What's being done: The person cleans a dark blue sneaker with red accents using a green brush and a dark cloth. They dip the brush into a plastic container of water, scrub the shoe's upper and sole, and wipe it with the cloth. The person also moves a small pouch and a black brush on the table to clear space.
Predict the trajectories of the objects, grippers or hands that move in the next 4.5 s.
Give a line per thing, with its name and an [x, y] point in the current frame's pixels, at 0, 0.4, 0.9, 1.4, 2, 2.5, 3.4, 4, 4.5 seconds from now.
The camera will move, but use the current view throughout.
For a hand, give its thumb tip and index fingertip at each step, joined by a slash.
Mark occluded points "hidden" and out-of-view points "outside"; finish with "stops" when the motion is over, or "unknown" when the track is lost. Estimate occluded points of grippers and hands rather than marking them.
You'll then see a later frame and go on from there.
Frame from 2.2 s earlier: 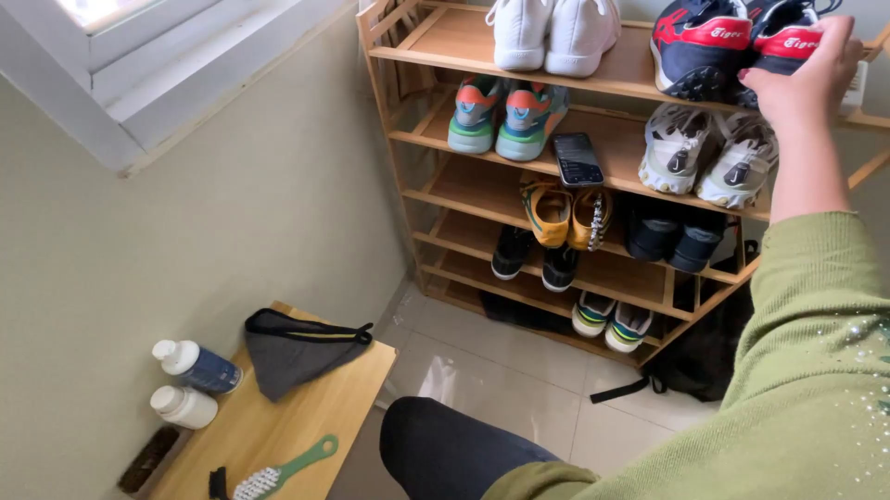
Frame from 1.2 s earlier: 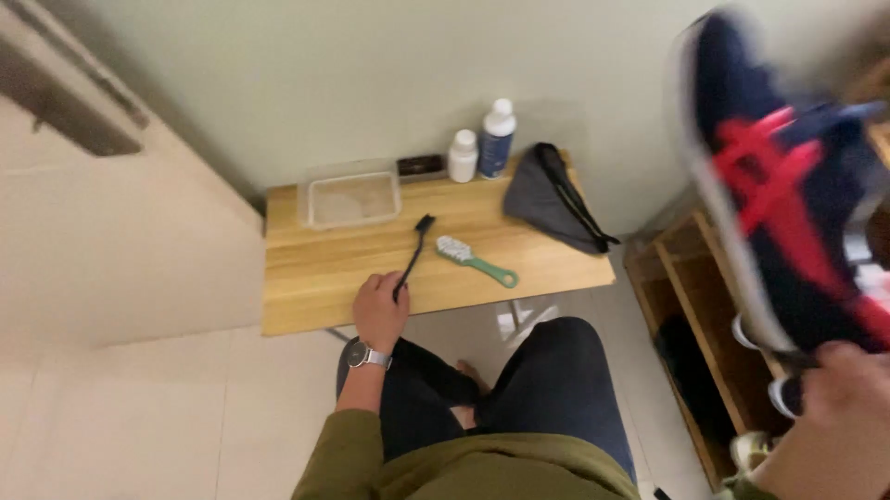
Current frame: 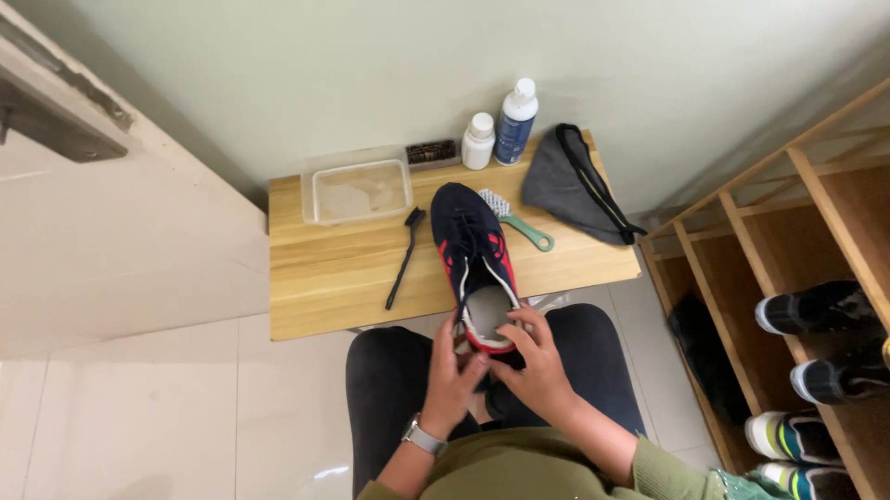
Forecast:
green brush with white bristles: [516, 221] [516, 221] [516, 221] [516, 221] [516, 221] [516, 221] [516, 221] [521, 212] [544, 230]
dark gray cloth: [573, 187] [561, 182] [568, 172] [568, 172] [556, 150] [552, 147] [582, 150] stops
left hand: [482, 353]/[457, 310] [507, 355]/[447, 299] [505, 354]/[445, 297] [503, 353]/[445, 297] [502, 347]/[445, 292] [504, 344]/[446, 290] [504, 349]/[446, 293] [499, 346]/[446, 290] [480, 322]/[448, 289]
right hand: [489, 358]/[501, 332] [589, 238]/[583, 210] [597, 147]/[580, 132] [565, 213]/[559, 169] [545, 178]/[562, 146] [557, 176]/[555, 140] [565, 175]/[581, 151] [529, 224]/[539, 198] [560, 250]/[568, 245]

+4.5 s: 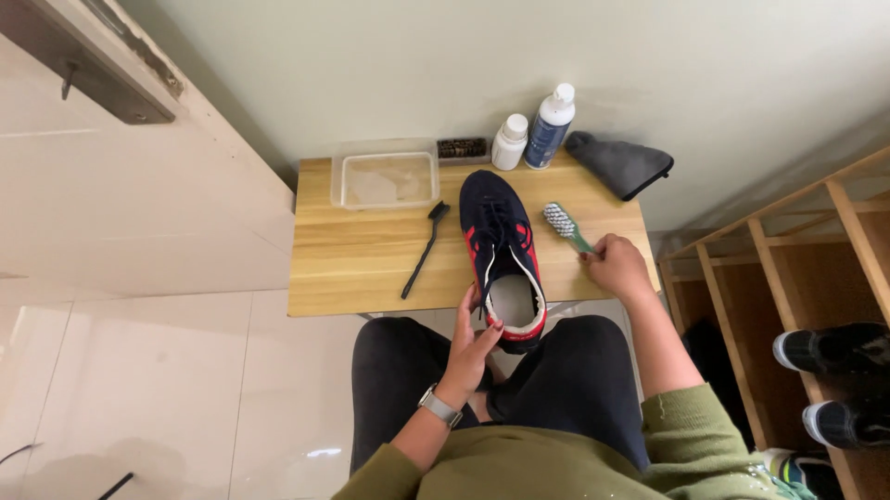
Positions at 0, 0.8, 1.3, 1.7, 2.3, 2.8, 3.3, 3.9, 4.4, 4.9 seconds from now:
dark blue sneaker with red accents: [502, 257] [516, 255] [507, 265] [503, 265] [516, 248] [508, 230] stops
green brush with white bristles: [574, 236] [590, 266] [588, 281] [571, 277] [575, 269] [427, 184] [405, 189] [413, 179] [391, 196] [374, 191]
left hand: [499, 321]/[469, 284] [509, 327]/[502, 288] [514, 335]/[512, 316] [508, 333]/[510, 320] [539, 329]/[523, 298] [364, 237]/[348, 228] [372, 227]/[328, 189] [366, 211]/[327, 191] [345, 205]/[335, 192] [344, 204]/[336, 194]
right hand: [586, 259]/[594, 254] [559, 286]/[574, 292] [549, 310]/[577, 311] [537, 312]/[562, 309] [569, 293]/[565, 287] [447, 198]/[436, 180] [416, 198]/[421, 197] [422, 193]/[427, 192] [403, 200]/[411, 203] [384, 200]/[393, 201]

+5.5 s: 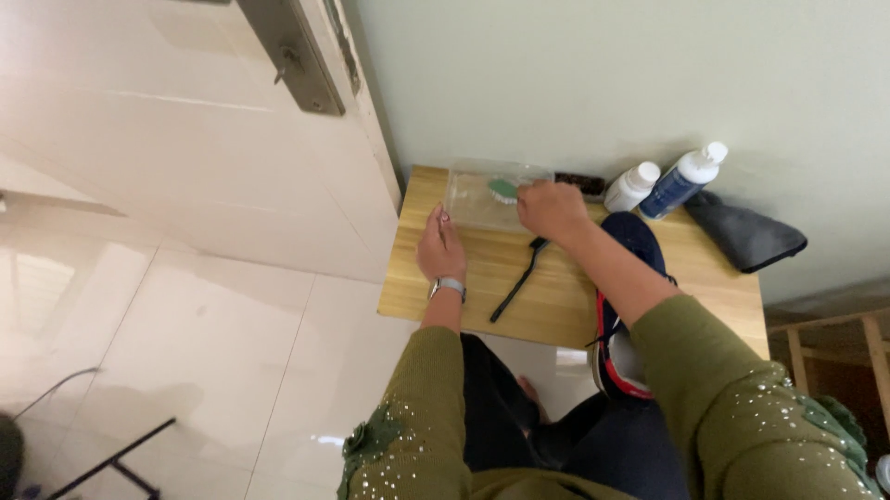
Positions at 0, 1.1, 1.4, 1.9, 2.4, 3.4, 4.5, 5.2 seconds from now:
green brush with white bristles: [519, 194] [522, 208] [522, 208] [522, 208] [520, 210] [529, 209] [539, 219] [537, 221]
dark gray cloth: [747, 233] [758, 229] [734, 220] [492, 253] [445, 260] [431, 266] [388, 262] [777, 217]
left hand: [446, 220]/[442, 206] [448, 238]/[426, 222] [441, 241]/[425, 225] [500, 302]/[497, 253] [449, 289]/[458, 271] [465, 286]/[474, 263] [424, 275]/[432, 254] [782, 267]/[803, 260]
right hand: [521, 203]/[535, 204] [693, 216]/[705, 201] [752, 246]/[757, 238] [533, 271]/[530, 254] [528, 232]/[527, 210] [535, 234]/[532, 212] [548, 246]/[543, 220] [544, 245]/[541, 221]

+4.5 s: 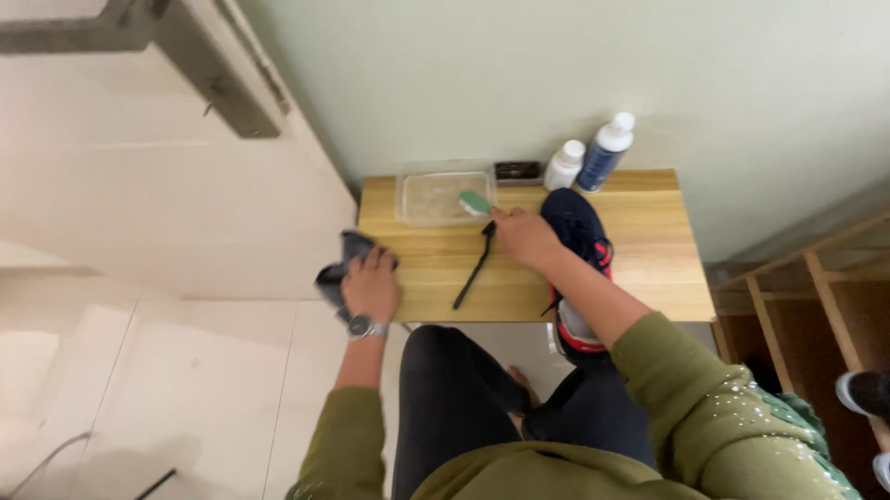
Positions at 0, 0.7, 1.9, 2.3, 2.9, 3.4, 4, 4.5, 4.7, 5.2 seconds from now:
green brush with white bristles: [488, 211] [485, 212] [469, 193] [444, 206] [477, 196] [482, 212] [442, 216] [426, 214] [436, 194] [440, 187]
dark gray cloth: [350, 272] [689, 172] [638, 194] stops
left hand: [386, 278]/[391, 258] [701, 216]/[717, 206] [414, 237]/[381, 216] [429, 223]/[388, 193] [427, 223]/[402, 209] [426, 219]/[400, 211] [424, 221]/[376, 195] [420, 218]/[385, 198] stops
right hand: [500, 234]/[492, 211] [495, 233]/[488, 211] [478, 205]/[467, 191] [458, 219]/[449, 204] [489, 216]/[482, 198] [489, 231]/[486, 219] [446, 217]/[444, 220] [431, 212]/[425, 213] [441, 196]/[438, 192] [456, 192]/[448, 185]

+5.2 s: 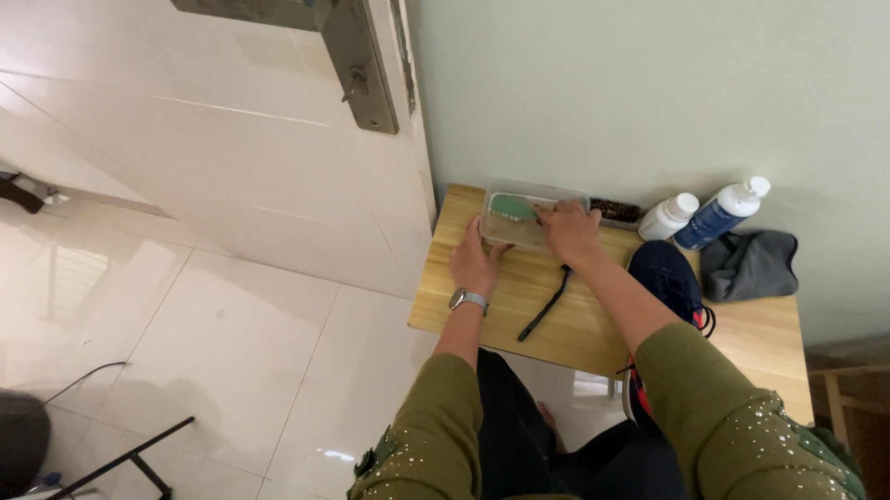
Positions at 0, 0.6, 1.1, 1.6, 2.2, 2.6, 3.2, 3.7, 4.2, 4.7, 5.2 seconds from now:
dark blue sneaker with red accents: [667, 296] [667, 296] [667, 296] [667, 296] [667, 296] [667, 296] [667, 296] [667, 296] [667, 296] [662, 340] [635, 331]
green brush with white bristles: [530, 211] [532, 223] [583, 245] [576, 246] [578, 245] [577, 240] [580, 241] [581, 242] [779, 338] [777, 410] [692, 385]
left hand: [508, 239]/[480, 214] [509, 242]/[482, 215] [516, 244]/[483, 218] [513, 244]/[483, 219] [511, 244]/[483, 221] [511, 243]/[482, 219] [511, 246]/[484, 220] [514, 245]/[485, 219] [580, 326]/[541, 284] [639, 407]/[611, 380] [567, 362]/[543, 338]
right hand: [548, 220]/[539, 211] [559, 224]/[539, 220] [602, 258]/[587, 239] [600, 271]/[588, 246] [601, 274]/[586, 248] [598, 275]/[584, 248] [604, 273]/[585, 247] [598, 266]/[585, 249] [761, 368]/[761, 333] [762, 431]/[762, 399] [696, 387]/[697, 372]

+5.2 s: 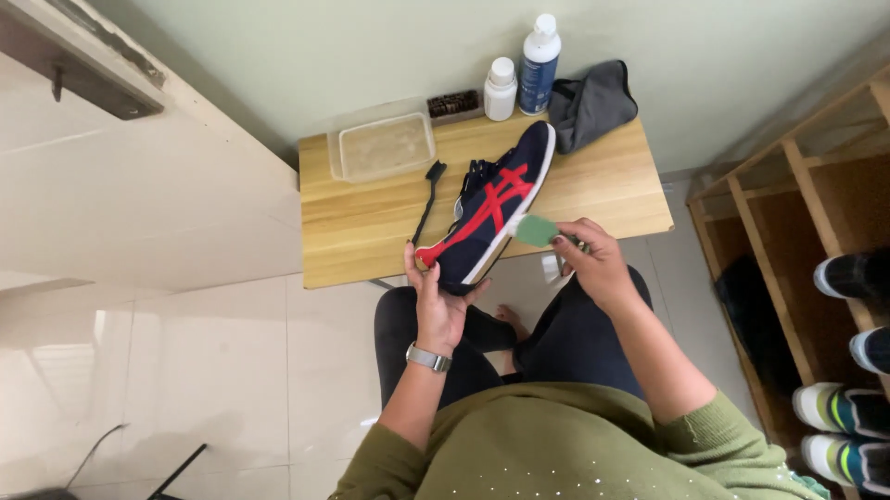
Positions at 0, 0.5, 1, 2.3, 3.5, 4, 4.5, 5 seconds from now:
dark blue sneaker with red accents: [492, 208] [508, 205] [498, 203] [511, 204] [506, 200] [513, 196] [515, 196] [525, 196]
green brush with white bristles: [553, 236] [523, 238] [546, 224] [548, 244] [547, 227] [529, 242] [565, 207] [529, 254]
left hand: [436, 261]/[416, 248] [501, 296]/[431, 228] [489, 289]/[440, 239] [484, 293]/[455, 235] [485, 294]/[458, 239] [491, 293]/[467, 240] stops
right hand: [557, 237]/[555, 223] [533, 236]/[534, 230] [557, 227]/[552, 223] [541, 246]/[554, 239] [550, 229]/[556, 226] [541, 236]/[545, 234] [566, 214]/[568, 211] [541, 246]/[545, 245]

